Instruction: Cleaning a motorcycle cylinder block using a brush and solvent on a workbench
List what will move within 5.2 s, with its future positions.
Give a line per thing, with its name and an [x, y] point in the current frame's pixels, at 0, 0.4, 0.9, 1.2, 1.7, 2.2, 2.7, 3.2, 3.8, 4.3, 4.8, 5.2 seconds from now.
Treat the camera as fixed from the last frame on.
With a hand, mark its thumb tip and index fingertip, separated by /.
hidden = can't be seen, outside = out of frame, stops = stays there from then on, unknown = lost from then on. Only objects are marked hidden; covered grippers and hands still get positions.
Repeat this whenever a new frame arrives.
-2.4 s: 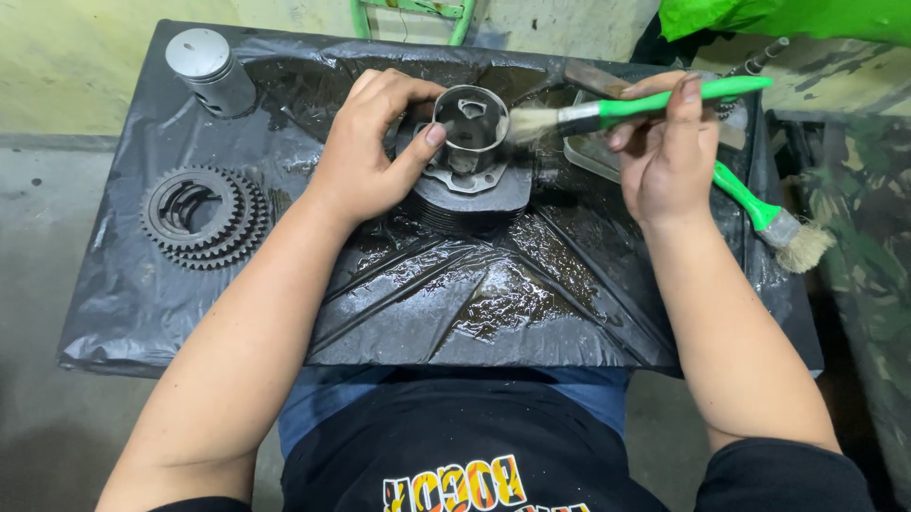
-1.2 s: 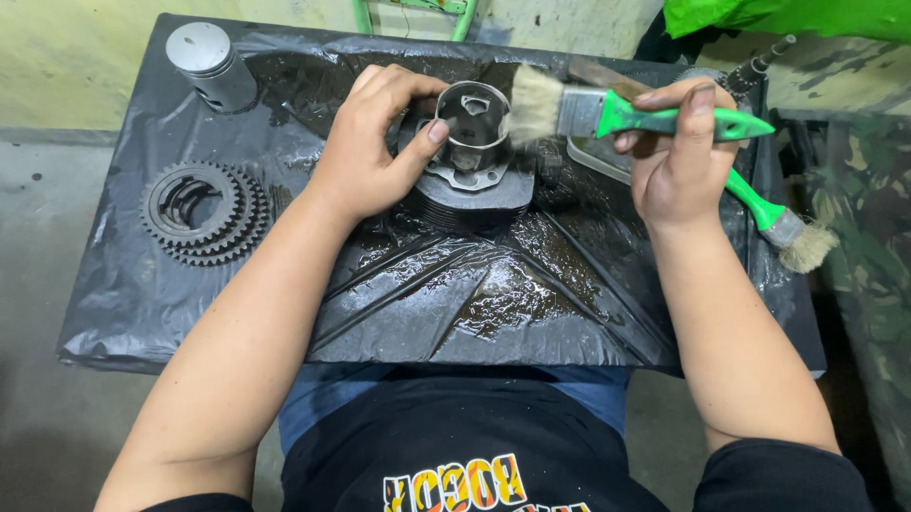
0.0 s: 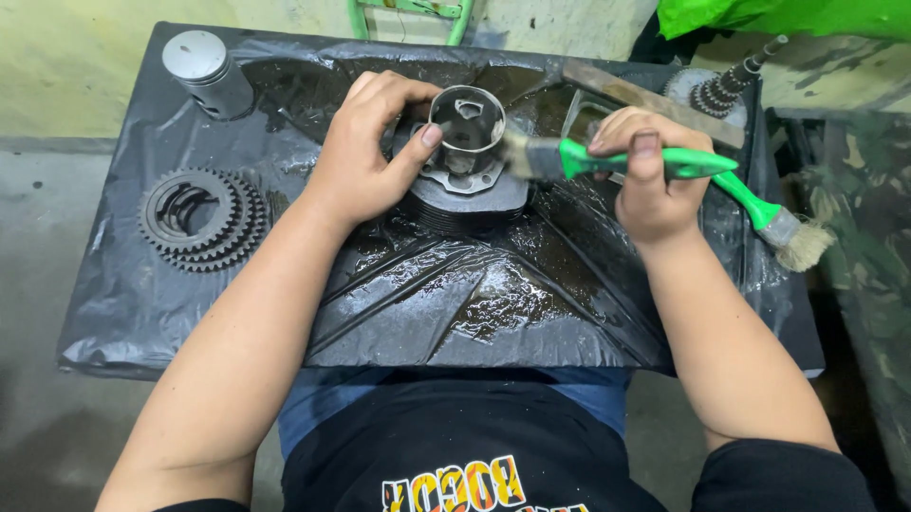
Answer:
green-handled paintbrush: [587, 159] [594, 141] [583, 155] [565, 171] [593, 136] [564, 180] [551, 202] [561, 145] [532, 122] [554, 113] [562, 101] [611, 125]
left hand: [438, 130]/[441, 103] [437, 130]/[439, 104] [437, 128]/[439, 102] [438, 129]/[440, 103] [438, 128]/[440, 104] [439, 128]/[440, 100] [439, 130]/[441, 105] [438, 128]/[440, 104] [438, 128]/[439, 106] [415, 114]/[443, 95] stops
right hand: [634, 135]/[598, 156] [644, 108]/[608, 134] [637, 104]/[592, 139] [584, 191]/[560, 185] [640, 108]/[600, 131] [608, 130]/[569, 167] [579, 218]/[551, 209] [581, 152]/[560, 150] [541, 145]/[531, 122] [580, 115]/[559, 105] [583, 114]/[569, 97] [683, 91]/[634, 116]

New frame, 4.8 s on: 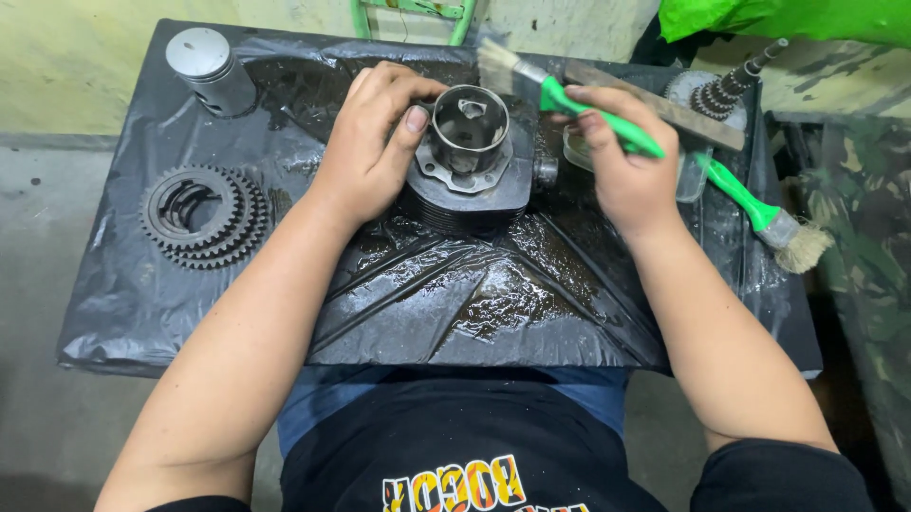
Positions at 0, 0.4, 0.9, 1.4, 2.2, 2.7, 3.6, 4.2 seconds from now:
green-handled paintbrush: [565, 101] [613, 126] [607, 149] [587, 153] [603, 120] [602, 146] [597, 122] [602, 150]
right hand: [586, 115]/[571, 98] [685, 92]/[636, 117] [673, 98]/[629, 135] [641, 103]/[598, 136] [648, 92]/[615, 115] [666, 96]/[626, 133] [645, 97]/[608, 119] [666, 119]/[614, 140]

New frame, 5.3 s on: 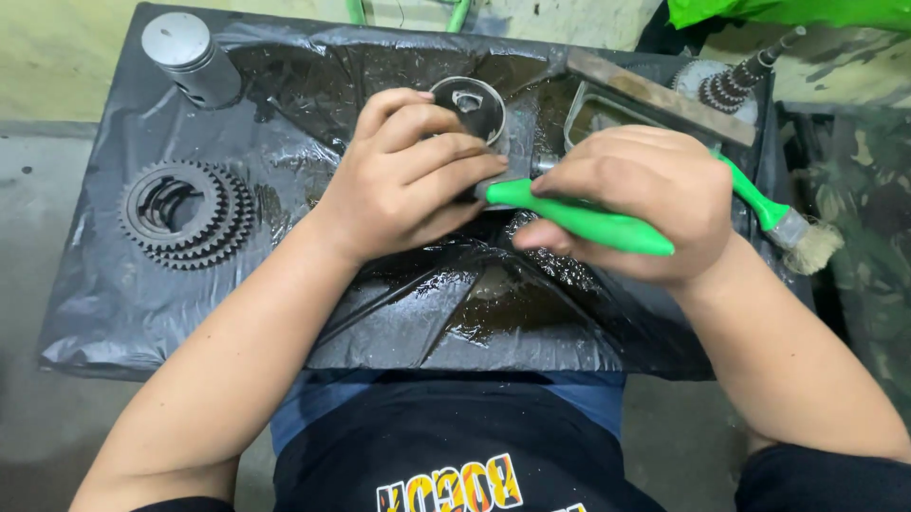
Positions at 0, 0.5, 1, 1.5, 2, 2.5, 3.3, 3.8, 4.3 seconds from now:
green-handled paintbrush: [530, 198] [289, 13] [354, 32] [355, 47] [372, 42] [353, 37] [376, 37] [362, 42] [283, 68]
left hand: [492, 189]/[497, 160] [344, 45]/[316, 41] [394, 80]/[360, 74] [402, 96]/[385, 64] [408, 88]/[383, 73] [385, 81]/[360, 71] [407, 90]/[383, 81] [385, 76]/[385, 40] [281, 17]/[359, 69]
right hand: [518, 243]/[537, 193] [660, 111]/[636, 106] [638, 109]/[610, 107] [623, 116]/[598, 116] [600, 122]/[585, 125] [597, 121]/[582, 128] [593, 125]/[578, 131] [591, 127]/[578, 132] [589, 130]/[575, 141]

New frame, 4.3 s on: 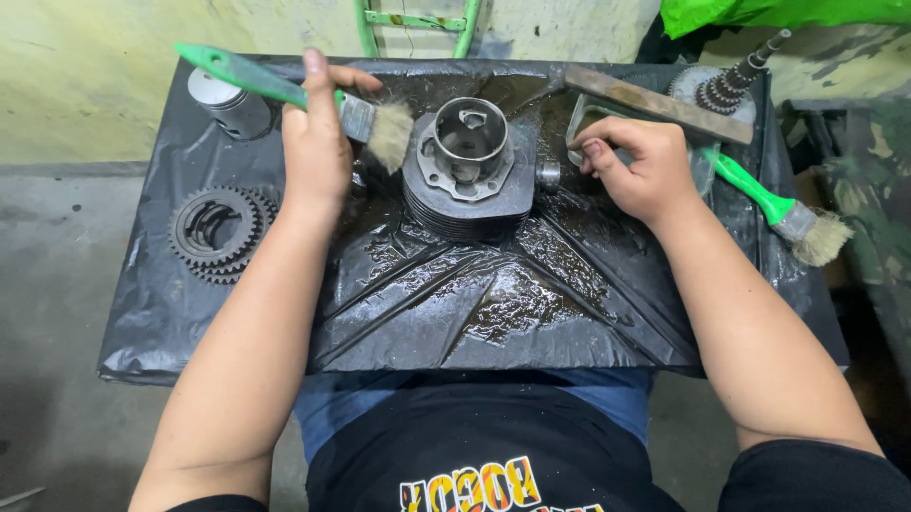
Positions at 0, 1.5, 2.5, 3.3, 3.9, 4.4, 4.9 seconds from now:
green-handled paintbrush: [310, 100] [325, 113] [347, 125] [341, 134] [328, 118] [324, 115] [323, 110]
left hand: [309, 57]/[376, 96] [353, 70]/[383, 99] [373, 85]/[405, 131] [388, 106]/[403, 150] [370, 81]/[391, 116] [368, 79]/[393, 110] [362, 72]/[391, 98]
right hand: [588, 136]/[575, 148] [582, 144]/[575, 159] [577, 149]/[572, 159] stops

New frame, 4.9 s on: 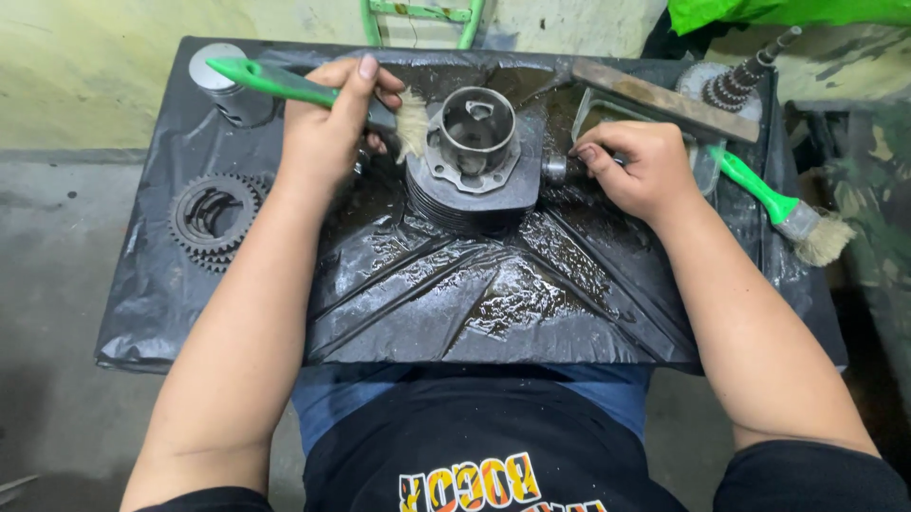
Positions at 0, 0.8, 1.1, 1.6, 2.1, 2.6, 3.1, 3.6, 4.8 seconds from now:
green-handled paintbrush: [330, 98] [346, 108] [337, 106] [348, 117] [349, 114] [331, 101] [328, 102] [355, 122] [344, 121]
left hand: [371, 60]/[399, 87] [377, 67]/[408, 106] [374, 65]/[403, 101] [385, 75]/[411, 117] [389, 79]/[412, 124] [368, 61]/[391, 98] [346, 52]/[380, 90] [402, 87]/[415, 112] [400, 86]/[402, 149]
right hand: [581, 146]/[578, 154] [580, 151]/[577, 155] [548, 202]/[551, 152] [548, 194]/[556, 154] stops

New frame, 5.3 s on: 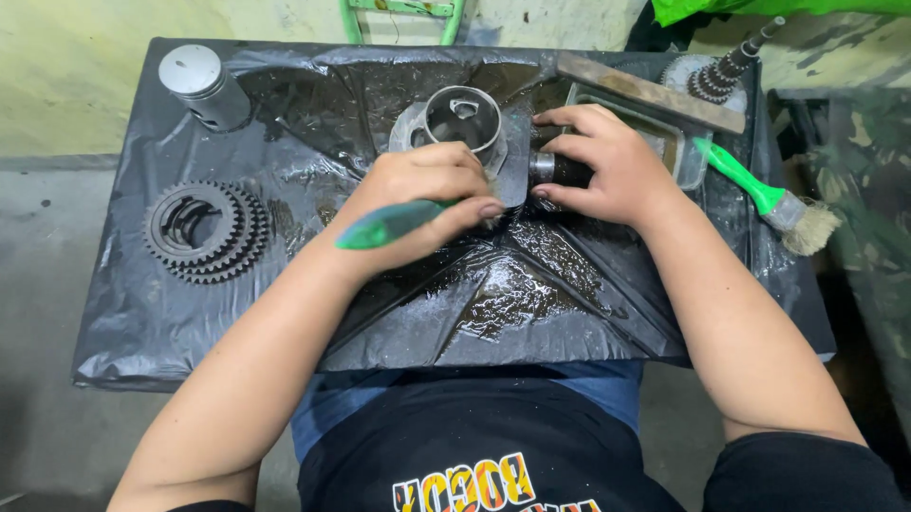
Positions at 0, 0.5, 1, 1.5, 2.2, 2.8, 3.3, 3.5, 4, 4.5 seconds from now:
green-handled paintbrush: [420, 213] [364, 164] [418, 208] [477, 227] [342, 130] [368, 63] [393, 71] [380, 76] [373, 88] [371, 85]
left hand: [495, 200]/[488, 212] [440, 154]/[425, 200] [494, 191]/[481, 210] [535, 193]/[521, 201] [392, 92]/[362, 143] [415, 29]/[413, 91] [429, 47]/[429, 85] [420, 45]/[422, 86] [417, 49]/[414, 84] [414, 50]/[415, 88]

